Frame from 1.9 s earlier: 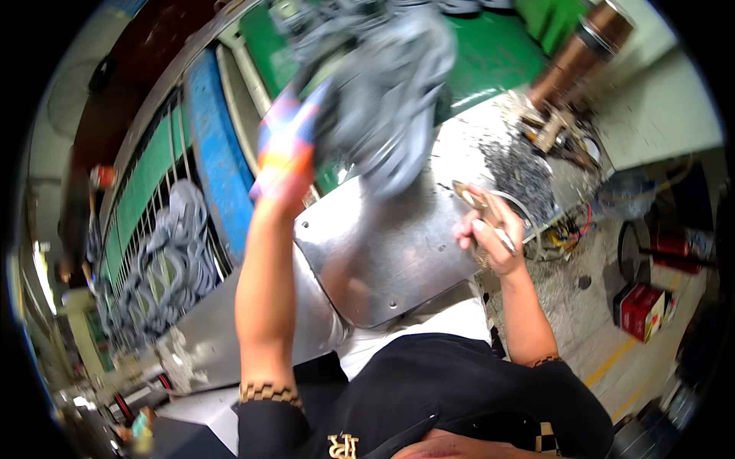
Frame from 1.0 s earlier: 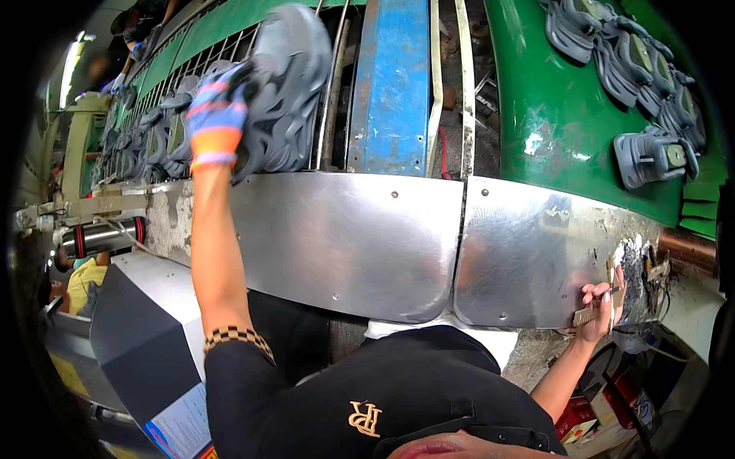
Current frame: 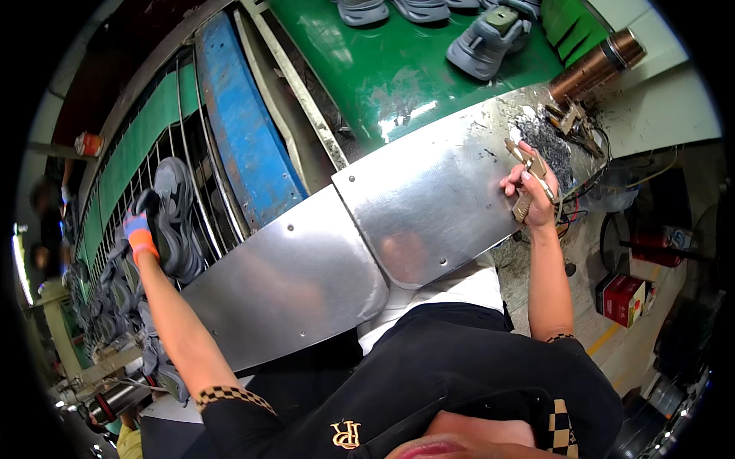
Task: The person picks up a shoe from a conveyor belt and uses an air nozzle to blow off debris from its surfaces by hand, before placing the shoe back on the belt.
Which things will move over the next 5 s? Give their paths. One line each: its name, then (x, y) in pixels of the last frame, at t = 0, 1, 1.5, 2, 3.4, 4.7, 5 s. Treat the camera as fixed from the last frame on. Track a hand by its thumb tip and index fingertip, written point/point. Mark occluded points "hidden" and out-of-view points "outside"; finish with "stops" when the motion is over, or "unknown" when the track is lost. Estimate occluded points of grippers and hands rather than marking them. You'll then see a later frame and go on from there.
metal air nozzle: (531, 174) (559, 229) (494, 332) (396, 260) (425, 271) (367, 261) (369, 272)
gray sneaker: (172, 218) (372, 318) (341, 313) (314, 267) (282, 249) (294, 284) (303, 280)
left hand: (146, 217)/(135, 214) (394, 332)/(335, 295) (302, 346)/(203, 266) (246, 279)/(195, 162) (149, 208)/(183, 158) (298, 358)/(307, 335) (311, 351)/(326, 327)
right hand: (526, 172)/(518, 145) (555, 226)/(552, 202) (477, 340)/(457, 312) (377, 278)/(327, 232) (422, 286)/(398, 255) (358, 275)/(344, 250) (360, 283)/(348, 256)

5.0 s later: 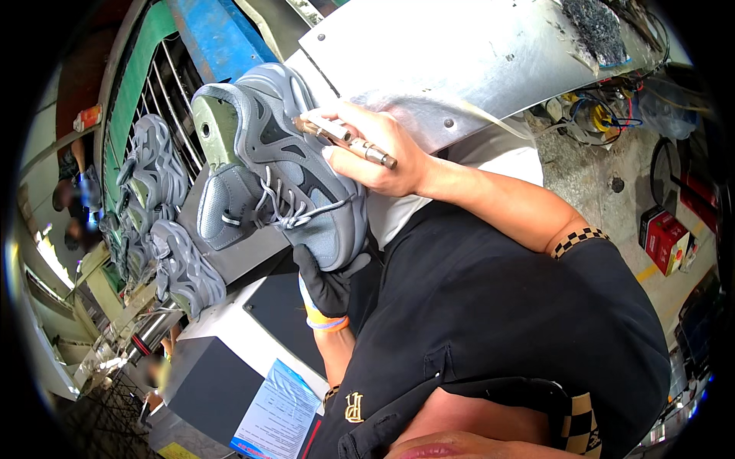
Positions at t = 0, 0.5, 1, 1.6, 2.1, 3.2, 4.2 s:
metal air nozzle: (345, 140) (379, 160) (446, 179) (482, 142) (512, 80) (556, 48) (577, 60)
gray sneaker: (285, 164) (286, 158) (296, 162) (313, 143) (310, 129) (312, 143) hidden
left hand: (292, 246)/(318, 216) (302, 232)/(344, 207) (327, 210)/(388, 190) (357, 124)/(439, 112) (397, 194)/(370, 121) (286, 253)/(237, 205) (151, 104)/(125, 105)
right hand: (332, 154)/(317, 122) (369, 172)/(345, 140) (436, 193)/(411, 160) (462, 157)/(448, 109) (488, 87)/(480, 71) (550, 62)/(531, 24) (565, 63)/(569, 29)

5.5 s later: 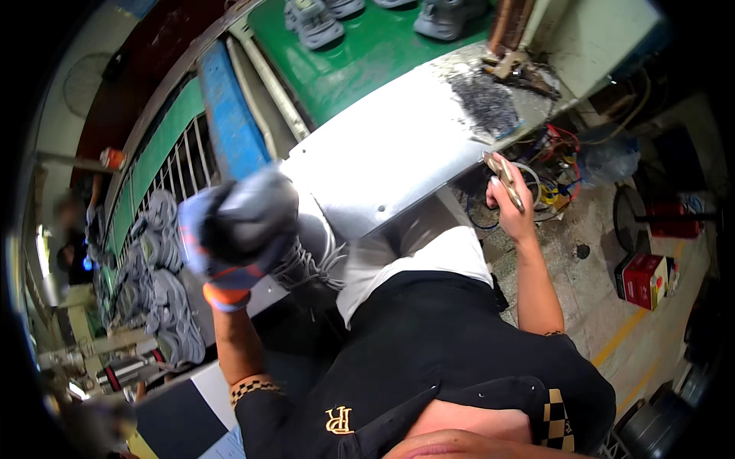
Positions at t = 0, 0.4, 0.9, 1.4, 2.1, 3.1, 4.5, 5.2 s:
metal air nozzle: (504, 180) (374, 187) (303, 143) (340, 187) (362, 211) (340, 221) (339, 241) (403, 243)
gray sneaker: (266, 224) (268, 217) (259, 191) (259, 195) (263, 200) (262, 245) (280, 245) (287, 232)
left hand: (281, 227)/(230, 183) (228, 217)/(174, 156) (203, 168)/(184, 126) (178, 166)/(181, 136) (208, 195)/(199, 180) (216, 276)/(212, 261) (289, 301)/(316, 286) (309, 264)/(362, 257)
right hand: (495, 181)/(493, 158) (365, 215)/(333, 154) (293, 169)/(264, 127) (334, 201)/(314, 167) (355, 222)/(337, 192) (334, 233)/(318, 205) (332, 254)/(319, 228) (396, 256)/(379, 238)

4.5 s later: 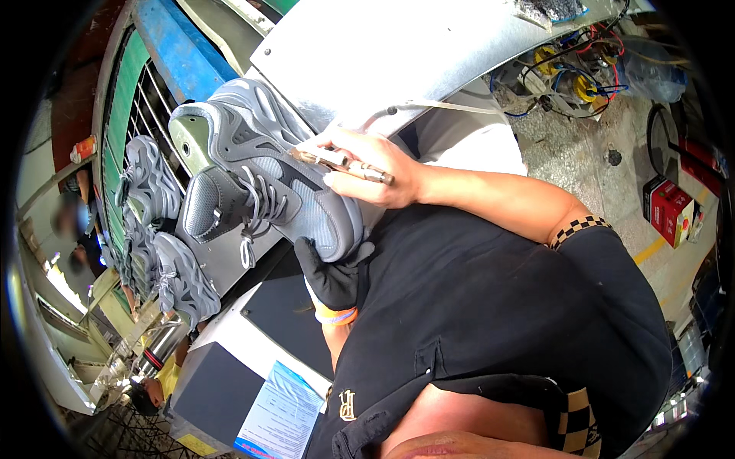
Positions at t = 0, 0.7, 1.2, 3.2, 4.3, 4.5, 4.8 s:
metal air nozzle: (341, 163) (435, 164) (461, 111) (537, 11) outside (568, 24) (531, 63)
gray sneaker: (270, 172) (272, 157) (280, 122) hidden hidden hidden hidden
gray sneaker: hidden hidden hidden (142, 151) (237, 154) (256, 145) (205, 211)
left hand: (292, 244)/(323, 212) (308, 196)/(375, 173) (336, 113)/(433, 106) (144, 102)/(120, 108) (334, 106)/(346, 41) (296, 108)/(225, 48) (142, 255)/(82, 228)
right hand: (334, 183)/(310, 149) (425, 184)/(398, 156) (439, 133)/(422, 82) (527, 10)/outside outside (558, 18)/outside (523, 69)/(498, 29)

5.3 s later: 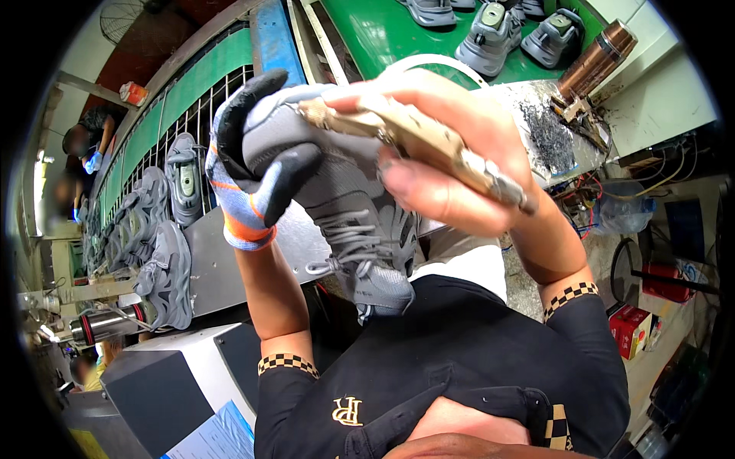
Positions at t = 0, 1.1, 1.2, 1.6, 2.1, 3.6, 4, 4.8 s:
metal air nozzle: (419, 140) (413, 202) (413, 205) (423, 218) (425, 223) (383, 218) (435, 241) (451, 224)
gray sneaker: (339, 189) (304, 184) (304, 184) (301, 190) (298, 205) (300, 228) (307, 222) (327, 202)
left hand: (313, 155)/(271, 75) (221, 122)/(240, 92) (216, 122)/(238, 94) (222, 127)/(238, 95) (230, 182)/(228, 146) (313, 284)/(345, 274) (334, 264)/(384, 264) (396, 194)/(436, 197)
right hand: (399, 172)/(349, 106) (408, 215)/(388, 177) (407, 218)/(390, 182) (415, 230)/(399, 195) (420, 234)/(401, 205) (373, 229)/(357, 220) (428, 250)/(406, 236) (440, 233)/(442, 202)

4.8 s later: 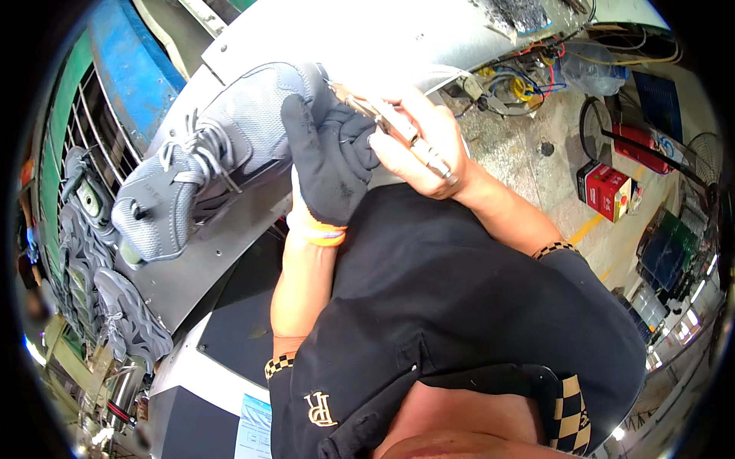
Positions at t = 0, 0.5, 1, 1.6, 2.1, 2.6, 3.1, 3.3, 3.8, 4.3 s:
metal air nozzle: (390, 126) (484, 6) (475, 15) (499, 21) (498, 16) (493, 15) (551, 42) (533, 52) (56, 237) (257, 97)
gray sneaker: (212, 155) (214, 157) outside hidden hidden hidden hidden hidden hidden hidden
gray sneaker: (88, 193) (88, 193) (88, 193) (93, 196) (59, 184) (194, 179) (172, 446) (142, 386) (77, 356) (93, 236)
left hand: (292, 108)/(356, 88) (153, 261)/(103, 228) unknown
right hand: (377, 146)/(367, 96) (477, 3)/outside (470, 18)/outside (506, 25)/outside outside (490, 6)/outside (546, 26)/(541, 6) (513, 42)/(498, 12) unknown

